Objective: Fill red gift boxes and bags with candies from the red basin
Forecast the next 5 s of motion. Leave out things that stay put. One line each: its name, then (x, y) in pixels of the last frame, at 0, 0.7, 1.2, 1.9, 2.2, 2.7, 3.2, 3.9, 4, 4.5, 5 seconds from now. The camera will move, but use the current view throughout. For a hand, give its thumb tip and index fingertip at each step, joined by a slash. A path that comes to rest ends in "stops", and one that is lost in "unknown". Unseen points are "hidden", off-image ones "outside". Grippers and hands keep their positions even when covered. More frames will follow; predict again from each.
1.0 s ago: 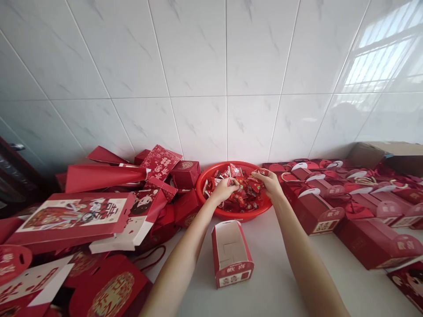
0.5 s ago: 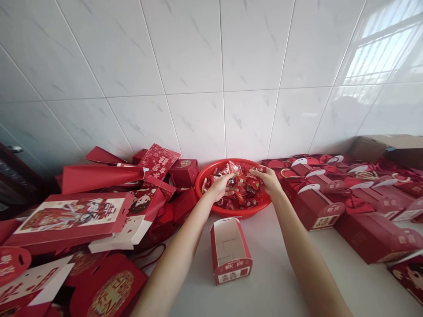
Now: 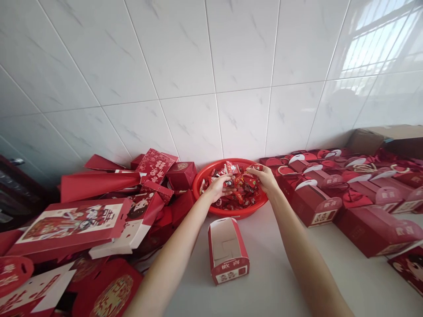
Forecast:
handful of red wrapped candies: (227, 183) (227, 181) (233, 180) (226, 179) (223, 180) (219, 181) (220, 182) (217, 186) (209, 191) (213, 225) (216, 253)
red and yellow wrapped candies: hidden hidden hidden (245, 179) (241, 177) (243, 177) (238, 178) (232, 178) (232, 182) (230, 218) (219, 255)
left hand: (231, 179)/(233, 175) (230, 173)/(233, 173) (239, 177)/(241, 178) (234, 179)/(230, 176) (229, 179)/(224, 175) (224, 177)/(221, 174) (225, 178)/(222, 175) (223, 177)/(224, 174) (217, 190)/(223, 178) (219, 235)/(222, 236) unknown
right hand: (245, 168)/(249, 169) (241, 171)/(244, 171) (234, 169)/(238, 171) (242, 161)/(242, 164) (240, 164)/(243, 165) (245, 164)/(246, 169) (234, 170)/(234, 171) (231, 177)/(233, 172) (233, 181)/(234, 175) (227, 214)/(226, 210) (216, 214)/(216, 225)

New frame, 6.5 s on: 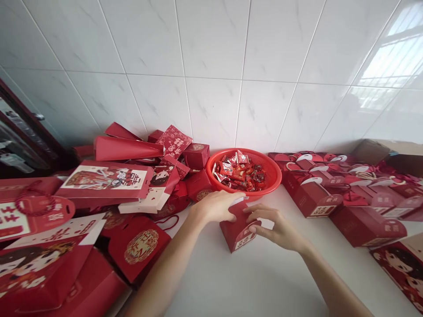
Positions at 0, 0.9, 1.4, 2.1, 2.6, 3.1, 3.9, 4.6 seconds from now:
red gift box with white label: (239, 227) (253, 234) (342, 228) (341, 224) stops
red gift box with gold emblem: (199, 187) (199, 187) (199, 187) (199, 187) (200, 192) (249, 188) (244, 207) (239, 221)
left hand: (233, 218)/(245, 196) (252, 225)/(257, 221) (256, 223)/(258, 210) (283, 280)/(294, 262) (273, 276)/(286, 255) (217, 173)/(221, 165) (224, 187)/(234, 196) (227, 221)/(244, 205)
right hand: (249, 229)/(246, 227) (243, 237)/(249, 214) (332, 223)/(345, 213) (258, 205)/(256, 192) (195, 204)/(187, 173) (269, 179)/(247, 172) (268, 197)/(263, 188) (253, 222)/(254, 215)

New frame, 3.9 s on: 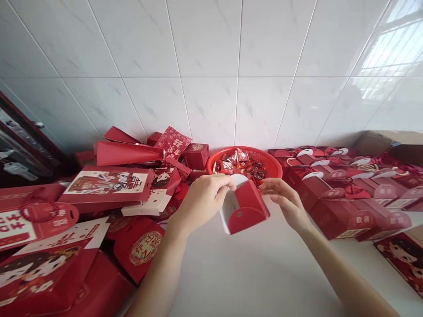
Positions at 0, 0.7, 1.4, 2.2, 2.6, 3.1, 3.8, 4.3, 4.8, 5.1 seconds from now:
red gift box with gold emblem: (245, 205) (241, 219) (242, 228) (239, 224) stops
handful of red wrapped candies: hidden hidden hidden hidden hidden hidden (232, 181) (230, 176) (229, 169) (225, 169)
left hand: (224, 186)/(234, 194) (229, 219)/(246, 203) (228, 233)/(240, 203) (228, 230)/(232, 203) (226, 219)/(226, 203) (238, 198)/(226, 201) (242, 183)/(241, 185) (239, 179)/(238, 178) (236, 171)/(234, 167) (228, 165)/(227, 165)
right hand: (269, 194)/(263, 185) (255, 220)/(256, 213) (258, 206)/(265, 216) (253, 211)/(254, 216) (259, 220)/(266, 221) (260, 172)/(259, 172) (245, 172)/(243, 163) (241, 160)/(245, 161) (236, 160)/(239, 166) (245, 159)/(247, 161)

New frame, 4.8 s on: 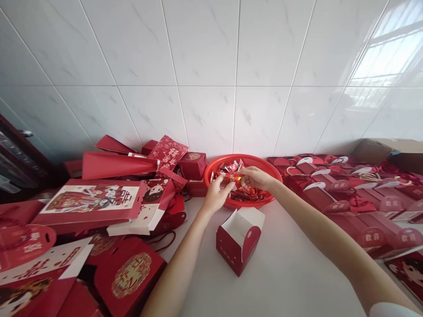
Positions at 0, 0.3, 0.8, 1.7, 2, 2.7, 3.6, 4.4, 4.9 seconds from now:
left hand: (235, 182)/(233, 178) (226, 175)/(226, 175) (227, 180)/(225, 173) (229, 181)/(227, 175) (233, 180)/(229, 174) (235, 181)/(234, 177) stops
right hand: (235, 170)/(238, 177) (244, 169)/(246, 171) (240, 184)/(237, 178) (246, 193)/(246, 187) (237, 175)/(240, 173) (249, 191)/(251, 186) (247, 175)/(251, 172) (250, 178)/(252, 178) (244, 173)/(242, 167)

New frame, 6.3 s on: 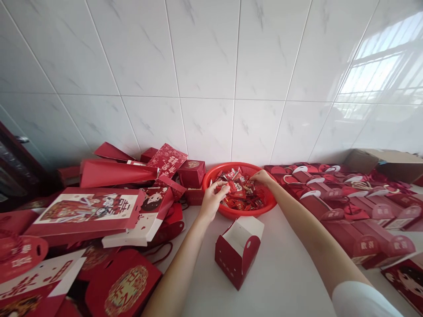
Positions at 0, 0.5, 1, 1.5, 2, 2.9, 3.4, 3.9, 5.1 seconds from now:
handful of red wrapped candies: (222, 188) (221, 188) (221, 187) (220, 187) (220, 187) (219, 187) (222, 189) (241, 213) (233, 243)
left hand: (231, 186)/(228, 185) (231, 186)/(227, 185) (231, 186)/(227, 185) (230, 186)/(226, 185) (230, 186)/(227, 184) (230, 185)/(227, 184) (231, 187)/(228, 186) (242, 212)/(244, 211) (223, 236)/(225, 231)
right hand: (247, 172)/(248, 176) (249, 176)/(249, 176) (258, 209)/(253, 201) (249, 196)/(246, 191) (249, 202)/(241, 203) (240, 192)/(240, 193) (247, 195)/(244, 194) (253, 195)/(252, 196) (241, 225)/(241, 223)

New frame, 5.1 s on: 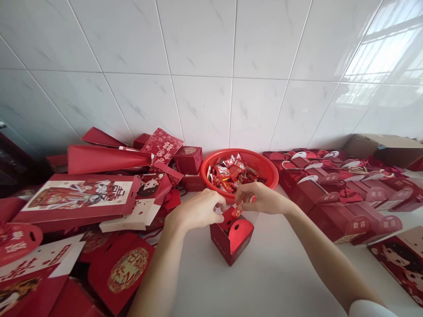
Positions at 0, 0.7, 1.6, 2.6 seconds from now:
red gift box with gold emblem: (232, 235) (232, 235) (232, 241) (252, 241)
left hand: (220, 219)/(223, 215) (217, 208)/(224, 206) (220, 232)/(229, 208) (241, 233)/(251, 225)
right hand: (238, 209)/(238, 207) (246, 229)/(243, 229) (248, 246)/(243, 240) (266, 232)/(262, 228)

